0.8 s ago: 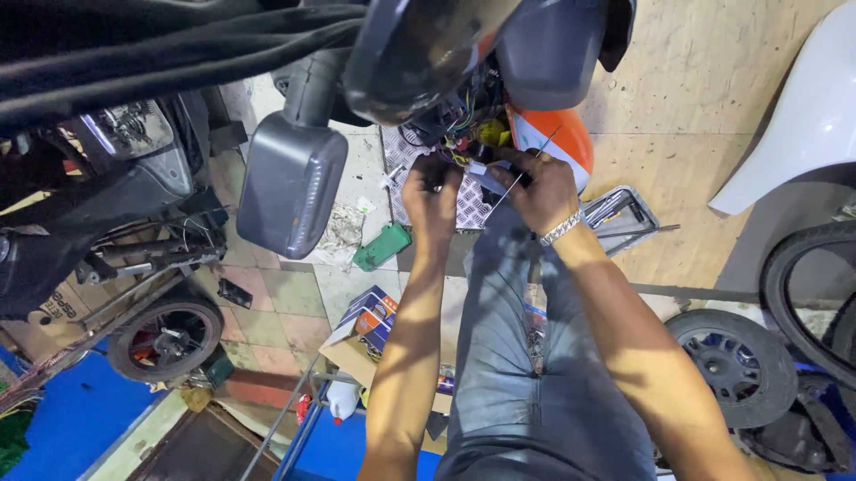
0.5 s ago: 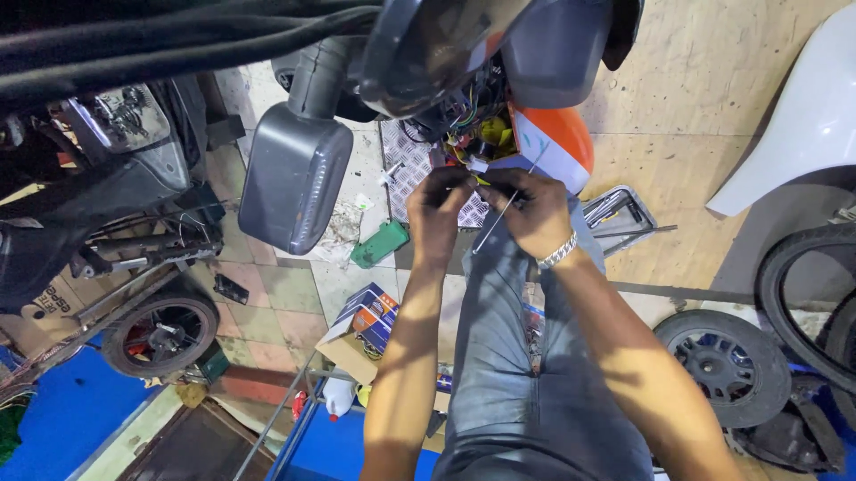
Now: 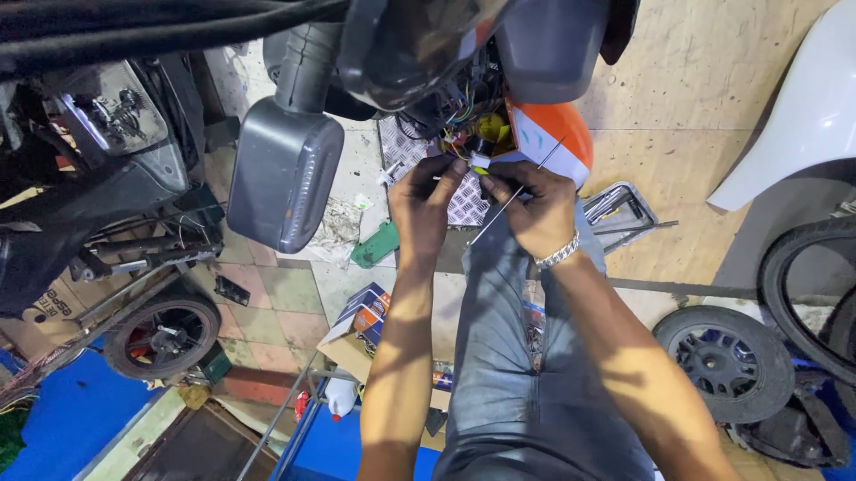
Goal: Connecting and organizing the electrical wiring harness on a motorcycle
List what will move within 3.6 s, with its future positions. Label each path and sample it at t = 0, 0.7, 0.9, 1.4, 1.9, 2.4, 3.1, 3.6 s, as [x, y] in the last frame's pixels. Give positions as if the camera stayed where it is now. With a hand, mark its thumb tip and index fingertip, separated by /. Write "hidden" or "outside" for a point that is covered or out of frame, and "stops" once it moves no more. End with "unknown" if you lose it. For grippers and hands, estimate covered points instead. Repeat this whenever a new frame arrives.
thin metal rod: [515, 194] [509, 195] [508, 196] [498, 201] [488, 206] [478, 210] [469, 208] [513, 201]
yellow wire with connector: [473, 167] [467, 167] [465, 168] [454, 161] [448, 159] [449, 155] [439, 148] [442, 146]
left hand: [466, 165]/[460, 163] [452, 159]/[446, 153] [452, 156]/[446, 153] [463, 168]/[450, 154] [445, 153]/[434, 145] [447, 160]/[436, 149] [443, 151]/[421, 140] [439, 165]/[432, 167]
right hand: [484, 178]/[490, 170] [477, 179]/[486, 171] [475, 179]/[484, 168] [463, 174]/[466, 165] [456, 174]/[457, 170] [457, 180]/[454, 182] [448, 186]/[448, 185] [487, 178]/[488, 176]

